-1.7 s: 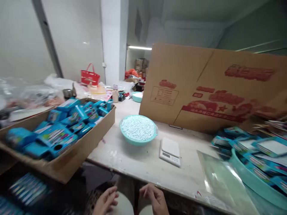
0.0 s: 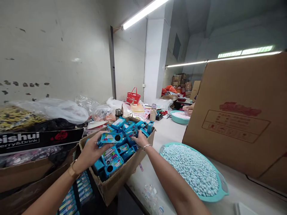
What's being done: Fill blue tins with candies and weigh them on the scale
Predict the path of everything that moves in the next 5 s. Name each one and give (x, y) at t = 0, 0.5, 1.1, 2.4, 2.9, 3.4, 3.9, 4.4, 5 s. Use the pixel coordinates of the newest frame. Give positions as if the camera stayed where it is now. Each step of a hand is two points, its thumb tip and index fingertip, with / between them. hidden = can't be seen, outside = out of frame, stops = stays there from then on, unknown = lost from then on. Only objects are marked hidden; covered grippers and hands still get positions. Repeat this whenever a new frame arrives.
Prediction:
blue candy tin: (111, 139) (153, 194) outside (178, 167) (172, 158) (178, 161) (184, 165) (193, 167) (191, 159)
blue candy tin: (131, 134) (175, 190) outside (182, 157) (177, 150) (185, 156) (189, 158) (197, 159) (195, 151)
teal basin of pale blue candies: (192, 172) (192, 172) (192, 172) (195, 166) (198, 180) (198, 183) stops
left hand: (112, 143)/(111, 133) (154, 197)/(149, 175) outside (180, 168)/(173, 149) (172, 160)/(172, 145) (180, 161)/(180, 149) (184, 168)/(186, 152) (193, 171)/(194, 157) (196, 164)/(189, 151)
right hand: (132, 137)/(136, 132) (181, 198)/(183, 181) outside (211, 193)/(201, 192) outside/(210, 211) outside (201, 160)/(199, 155) (201, 154)/(196, 156) (200, 143)/(197, 145)

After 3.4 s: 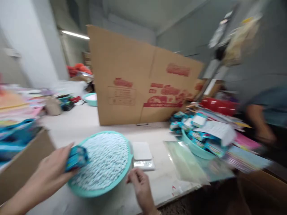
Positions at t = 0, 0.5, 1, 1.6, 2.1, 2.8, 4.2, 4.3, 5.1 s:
blue candy tin: (76, 162) (86, 159) (96, 154) (92, 148) (90, 146) (88, 159) (94, 141) (94, 140) (97, 144)
blue candy tin: (78, 152) (86, 150) (96, 146) (91, 140) (89, 139) (88, 149) (93, 134) (93, 134) (95, 137)
left hand: (79, 161)/(79, 144) (86, 163)/(89, 142) (97, 157)/(97, 141) (97, 150)/(89, 140) (96, 148)/(88, 141) (86, 163)/(87, 149) (100, 143)/(93, 135) (100, 143)/(92, 136) (100, 146)/(93, 136)
right hand: (131, 172)/(128, 182) (105, 140)/(106, 134) (103, 134)/(101, 139) (95, 126)/(95, 129) (90, 124)/(90, 128) (111, 142)/(113, 136) (98, 123)/(99, 124) (96, 123)/(97, 125) (95, 123)/(96, 127)

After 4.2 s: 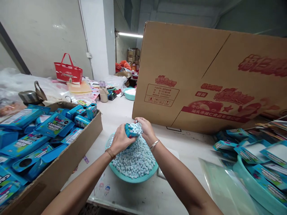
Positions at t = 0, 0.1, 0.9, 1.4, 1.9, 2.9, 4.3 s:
blue candy tin: (130, 133) (130, 132) (132, 137) (134, 139) (134, 139) (133, 138) hidden
left hand: (135, 137)/(130, 128) (134, 137)/(129, 128) (134, 140)/(130, 128) (136, 141)/(133, 129) (137, 142)/(134, 129) (139, 141)/(133, 129) unknown
right hand: (136, 118)/(136, 119) (135, 118)/(135, 120) (135, 118)/(134, 121) (136, 120)/(135, 123) (140, 121)/(138, 124) (137, 119)/(132, 122) (124, 118)/(124, 118)

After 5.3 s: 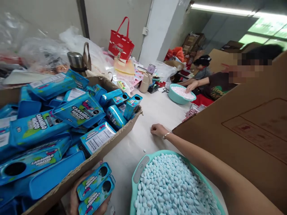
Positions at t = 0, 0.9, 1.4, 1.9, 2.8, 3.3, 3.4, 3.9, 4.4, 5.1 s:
blue candy tin: (97, 196) (96, 200) outside hidden hidden outside outside outside outside outside
blue candy tin: (94, 181) (93, 182) outside hidden outside outside outside outside outside outside
left hand: (108, 189)/(91, 174) (107, 196)/(87, 178) outside unknown
right hand: (152, 133)/(151, 133) (170, 159)/(170, 160) outside outside unknown

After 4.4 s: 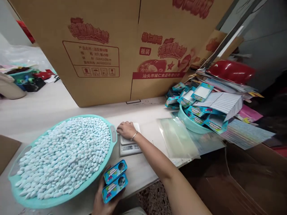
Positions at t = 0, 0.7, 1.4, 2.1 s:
blue candy tin: (115, 188) (117, 194) (116, 198) (111, 201)
blue candy tin: (115, 171) (120, 175) (121, 174) (118, 176)
white digital scale: (130, 139) (140, 146) stops
left hand: (121, 186)/(111, 167) (120, 195)/(113, 169) (118, 199)/(115, 170) (116, 201)/(111, 172)
right hand: (117, 129)/(118, 130) (154, 171)/(151, 170) (129, 176)/(130, 160) (126, 175)/(124, 160)

